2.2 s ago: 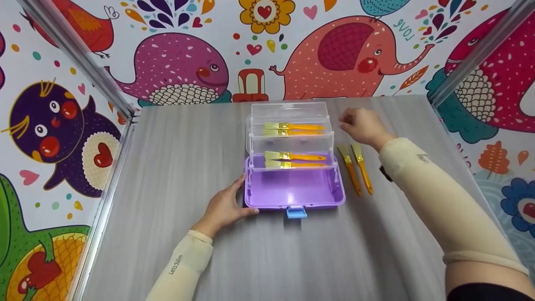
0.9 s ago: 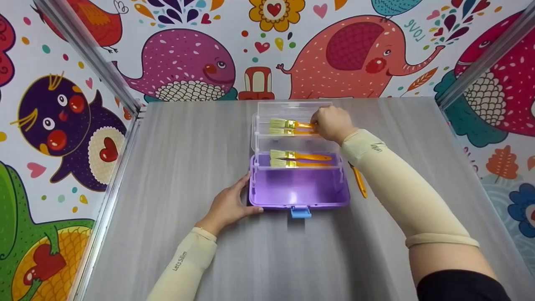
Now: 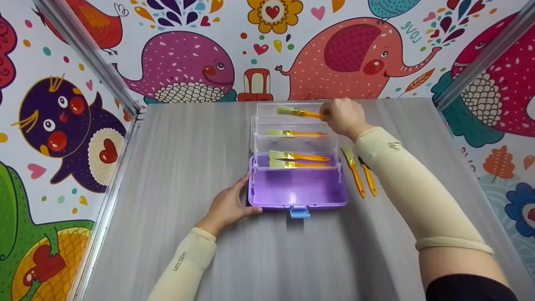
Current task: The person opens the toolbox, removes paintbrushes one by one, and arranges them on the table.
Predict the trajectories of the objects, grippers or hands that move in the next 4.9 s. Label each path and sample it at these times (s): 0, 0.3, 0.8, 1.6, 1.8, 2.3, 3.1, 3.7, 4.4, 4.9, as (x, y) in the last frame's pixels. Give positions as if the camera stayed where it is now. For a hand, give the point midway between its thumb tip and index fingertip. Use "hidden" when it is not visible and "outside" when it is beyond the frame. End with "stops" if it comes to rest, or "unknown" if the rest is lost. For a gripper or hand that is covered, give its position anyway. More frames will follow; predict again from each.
orange-handled paintbrush: (306, 114) (326, 107) (369, 129) (382, 161) (382, 162) (382, 163) stops
right hand: (321, 120) (340, 119) (376, 146) (387, 178) (388, 179) (387, 180) (386, 181) (386, 182) (386, 181) (386, 156)

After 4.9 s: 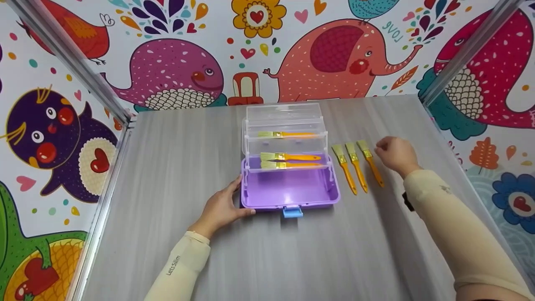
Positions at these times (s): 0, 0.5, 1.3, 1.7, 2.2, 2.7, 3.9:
orange-handled paintbrush: (288, 135) (288, 135) (288, 134) (288, 134) (289, 135) (288, 134) (310, 111)
right hand: (374, 152) (321, 124) (302, 135) (302, 136) (302, 137) (301, 137) (327, 121)

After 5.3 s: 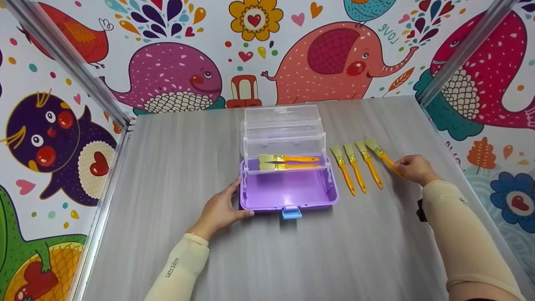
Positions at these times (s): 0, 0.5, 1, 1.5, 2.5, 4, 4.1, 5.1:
right hand: (392, 170) (390, 174) (388, 175) (388, 176) (370, 151) (297, 161) stops

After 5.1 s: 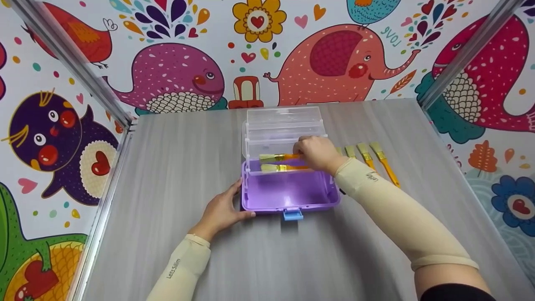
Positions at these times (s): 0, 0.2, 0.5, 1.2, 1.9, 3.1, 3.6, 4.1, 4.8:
orange-handled paintbrush: (289, 156) (291, 152) (306, 138) (387, 141) (401, 163) stops
right hand: (297, 159) (300, 154) (316, 144) (390, 153) (401, 174) (400, 176) (402, 175) (398, 164) (316, 151)

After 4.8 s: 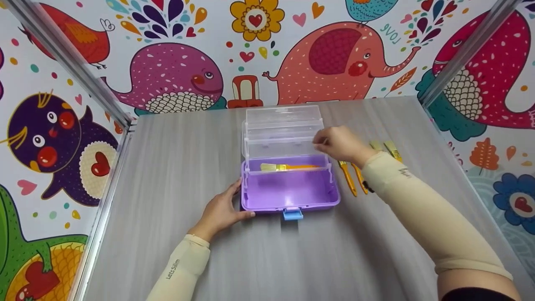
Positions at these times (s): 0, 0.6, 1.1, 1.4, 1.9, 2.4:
right hand: (315, 150) (297, 166) stops

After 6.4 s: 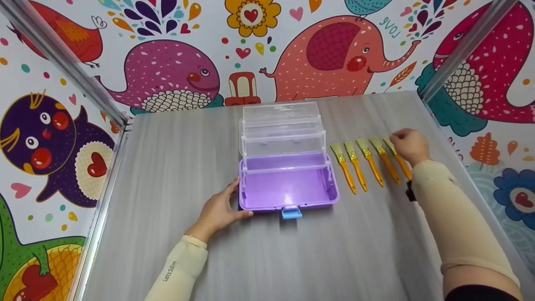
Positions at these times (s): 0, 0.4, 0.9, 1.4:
right hand: (384, 139) (344, 126) (322, 119) unknown

